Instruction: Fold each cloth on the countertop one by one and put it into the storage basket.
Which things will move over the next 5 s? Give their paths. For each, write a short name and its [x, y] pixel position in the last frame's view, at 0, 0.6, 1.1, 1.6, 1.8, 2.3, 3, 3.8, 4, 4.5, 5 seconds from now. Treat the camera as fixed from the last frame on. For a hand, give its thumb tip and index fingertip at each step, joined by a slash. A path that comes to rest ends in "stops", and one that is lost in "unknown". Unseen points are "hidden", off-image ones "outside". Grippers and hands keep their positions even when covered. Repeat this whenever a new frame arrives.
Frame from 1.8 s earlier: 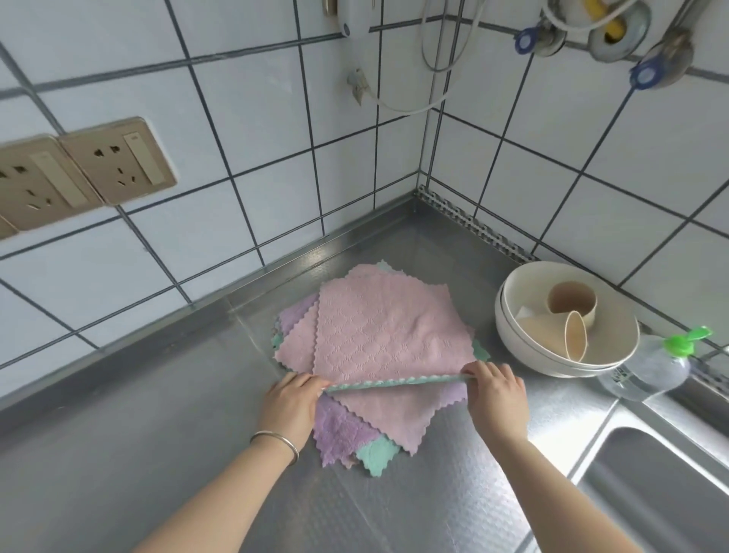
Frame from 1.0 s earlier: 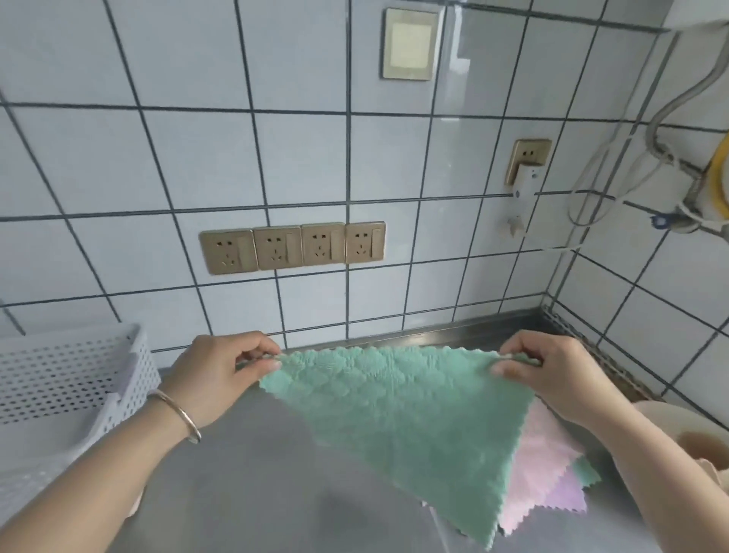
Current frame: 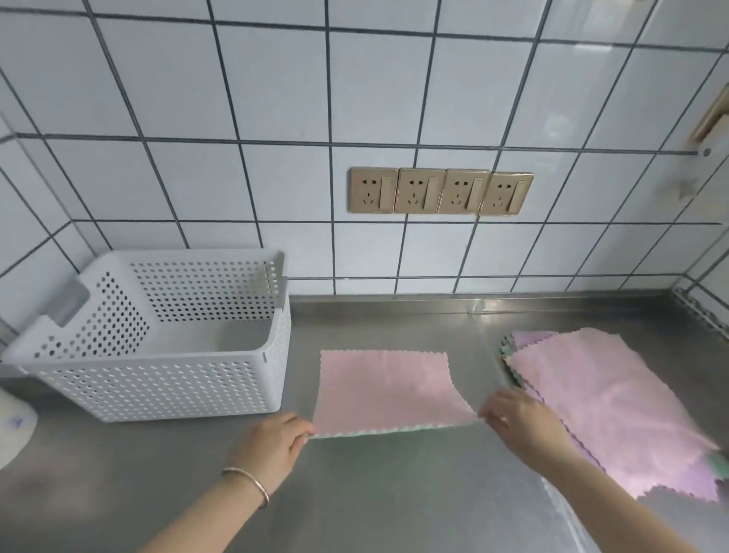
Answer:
pink and green cloth: [387, 395] [389, 432] [389, 444] [390, 436] [388, 429] [387, 433] [389, 428] [390, 433] [392, 432] [393, 425] [401, 497]
left hand: [303, 454]/[309, 442] [308, 479]/[316, 476] [316, 375]/[313, 381] [316, 373]/[310, 374] [364, 390]/[360, 372] [361, 409]/[346, 387] [361, 493]/[352, 457] [321, 527]/[333, 509] [307, 525]/[334, 501] [312, 461]/[310, 473] [311, 508]/[305, 520]
right hand: [494, 438]/[487, 428] [466, 467]/[474, 478] [458, 383]/[457, 387] [460, 379]/[461, 378] [414, 396]/[412, 382] [409, 396]/[423, 378] [393, 482]/[401, 448] [474, 492]/[470, 492] [493, 513]/[470, 502] [482, 470]/[477, 477] [491, 517]/[499, 523]

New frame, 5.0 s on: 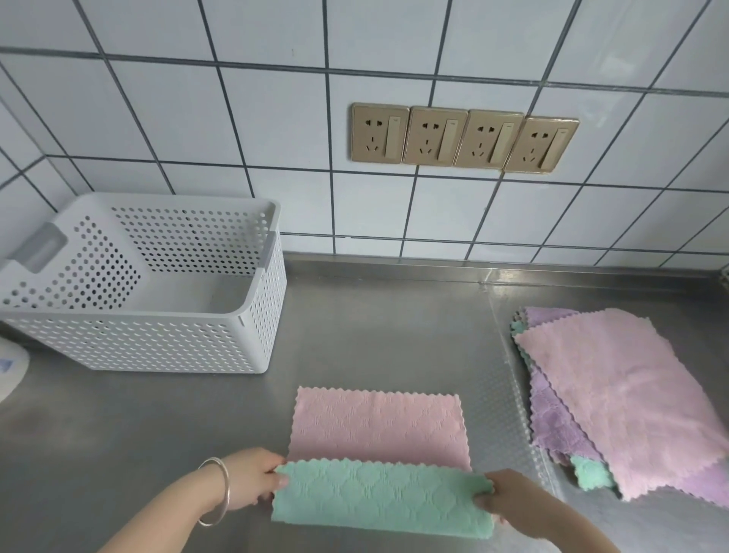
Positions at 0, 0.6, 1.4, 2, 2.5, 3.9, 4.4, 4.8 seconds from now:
pink and green cloth: [382, 473] [381, 440] [380, 437] [381, 435] [379, 436] [392, 440] [361, 424] [346, 428]
left hand: [287, 475]/[281, 485] [297, 402]/[295, 414] [303, 395]/[296, 419] [351, 437]/[351, 411] [354, 446]/[346, 412] [415, 400]/[400, 375] [353, 405]/[343, 407] [328, 406]/[323, 408]
right hand: [475, 502]/[482, 510] [459, 418]/[462, 433] [460, 413]/[468, 433] [415, 442]/[419, 415] [389, 465]/[397, 433] [414, 467]/[418, 437] [367, 469]/[355, 461] [360, 482]/[340, 449]

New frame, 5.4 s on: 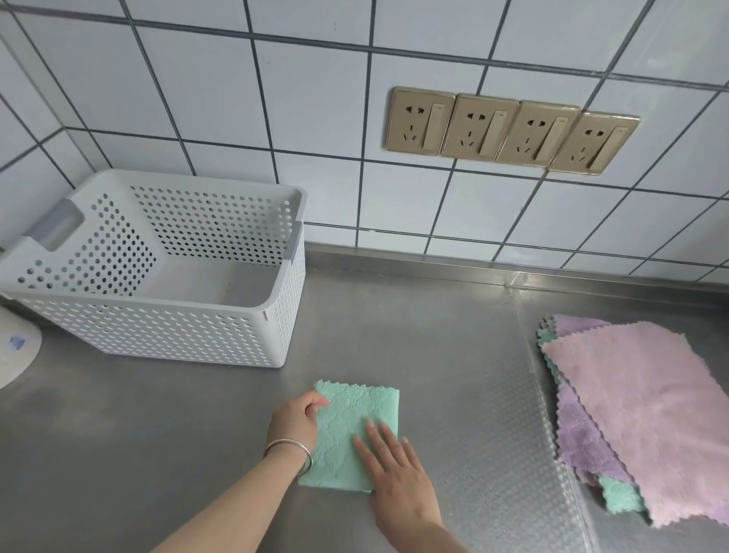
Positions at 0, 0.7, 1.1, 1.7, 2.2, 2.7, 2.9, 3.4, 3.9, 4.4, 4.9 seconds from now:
pink and green cloth: [350, 436] [354, 436] [356, 437] [355, 437] [367, 441] [255, 312] [160, 237] [172, 234] [183, 285] [190, 291] [191, 285]
left hand: [309, 405]/[330, 404] [350, 442]/[343, 403] [355, 452]/[342, 411] [315, 451]/[309, 432] [325, 415]/[318, 441] [189, 290]/[193, 320] [96, 214]/[87, 191] [113, 219]/[143, 223] [149, 266]/[158, 264] [157, 267]/[170, 264] [179, 288]/[187, 259]
right hand: [376, 505]/[360, 425] [368, 431]/[373, 408] [367, 434]/[383, 409] [397, 444]/[405, 428] [409, 428]/[414, 459] [318, 292]/[321, 325] [233, 227]/[231, 248] [210, 236]/[212, 246] [209, 280]/[211, 282] [211, 287]/[226, 291] [189, 305]/[196, 270]

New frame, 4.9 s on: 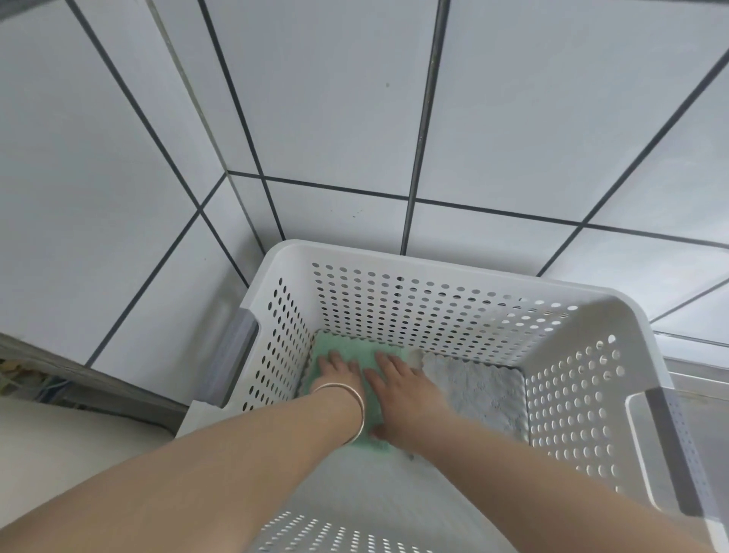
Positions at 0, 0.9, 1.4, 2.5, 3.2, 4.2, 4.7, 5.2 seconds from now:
pink and green cloth: [362, 385] [385, 418] stops
left hand: [353, 397]/[355, 345] [483, 386]/[479, 386] outside outside outside outside outside outside
right hand: [366, 423]/[365, 360] [471, 411]/[462, 381] outside outside unknown

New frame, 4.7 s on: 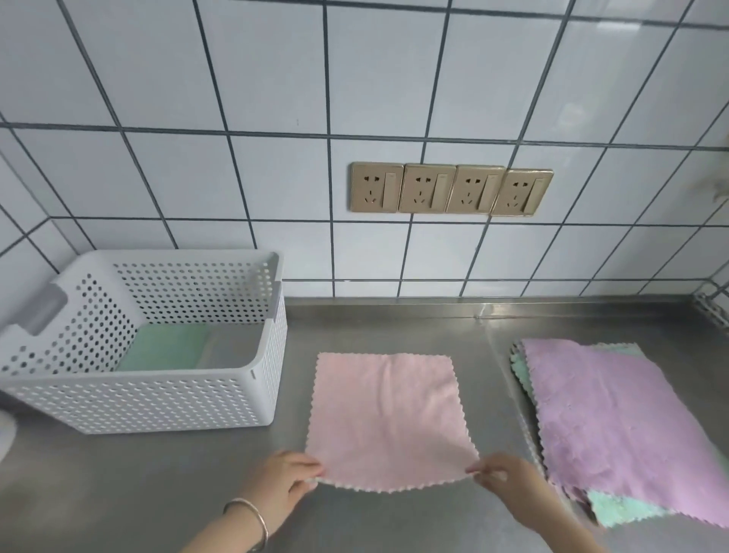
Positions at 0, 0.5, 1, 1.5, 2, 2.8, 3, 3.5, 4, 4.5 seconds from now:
pink and green cloth: [390, 418] [391, 434] [388, 431] [386, 429] [387, 430] [390, 431] [390, 432] [389, 434] [386, 430] [389, 495]
left hand: [311, 493]/[324, 489] [315, 428]/[323, 425] [318, 362]/[318, 374] [337, 365]/[329, 354] [356, 394]/[343, 368] [350, 510]/[352, 453] [320, 503]/[321, 461] [312, 520]/[326, 512] [304, 485]/[317, 493] outside
right hand: [475, 491]/[465, 481] [466, 424]/[473, 440] [444, 364]/[445, 376] [431, 362]/[435, 358] [413, 384]/[429, 365] [395, 487]/[399, 456] [436, 504]/[439, 464] [475, 512]/[456, 482] [486, 497]/[470, 492] [489, 546]/outside

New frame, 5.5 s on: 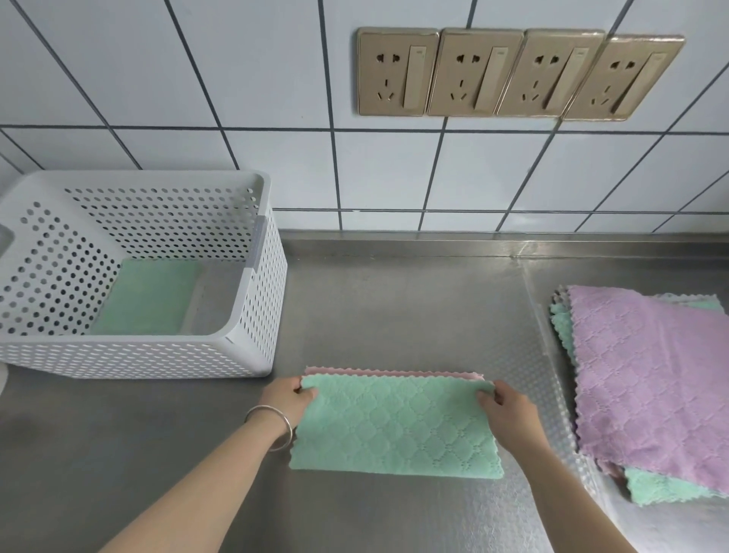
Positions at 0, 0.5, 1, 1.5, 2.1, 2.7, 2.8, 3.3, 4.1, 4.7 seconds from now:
pink and green cloth: [396, 424] [396, 420] [395, 419] [396, 419] [395, 420] [393, 420] [393, 420] [398, 421] [384, 429] [355, 416]
left hand: [312, 386]/[309, 400] [313, 376]/[299, 395] [315, 373]/[302, 374] [307, 411]/[321, 399] [338, 452]/[334, 402] [354, 441]/[346, 401] [354, 441]/[346, 403] [403, 454]/[409, 380] [422, 385]/[400, 413] [335, 380]/[314, 401]
right hand: [483, 392]/[485, 410] [481, 385]/[480, 400] [476, 381]/[483, 388] [491, 421]/[507, 422] [465, 458]/[476, 436] [448, 454]/[477, 424] [456, 452]/[487, 429] [489, 441]/[495, 425] [406, 457]/[409, 423] [384, 500]/[381, 421]

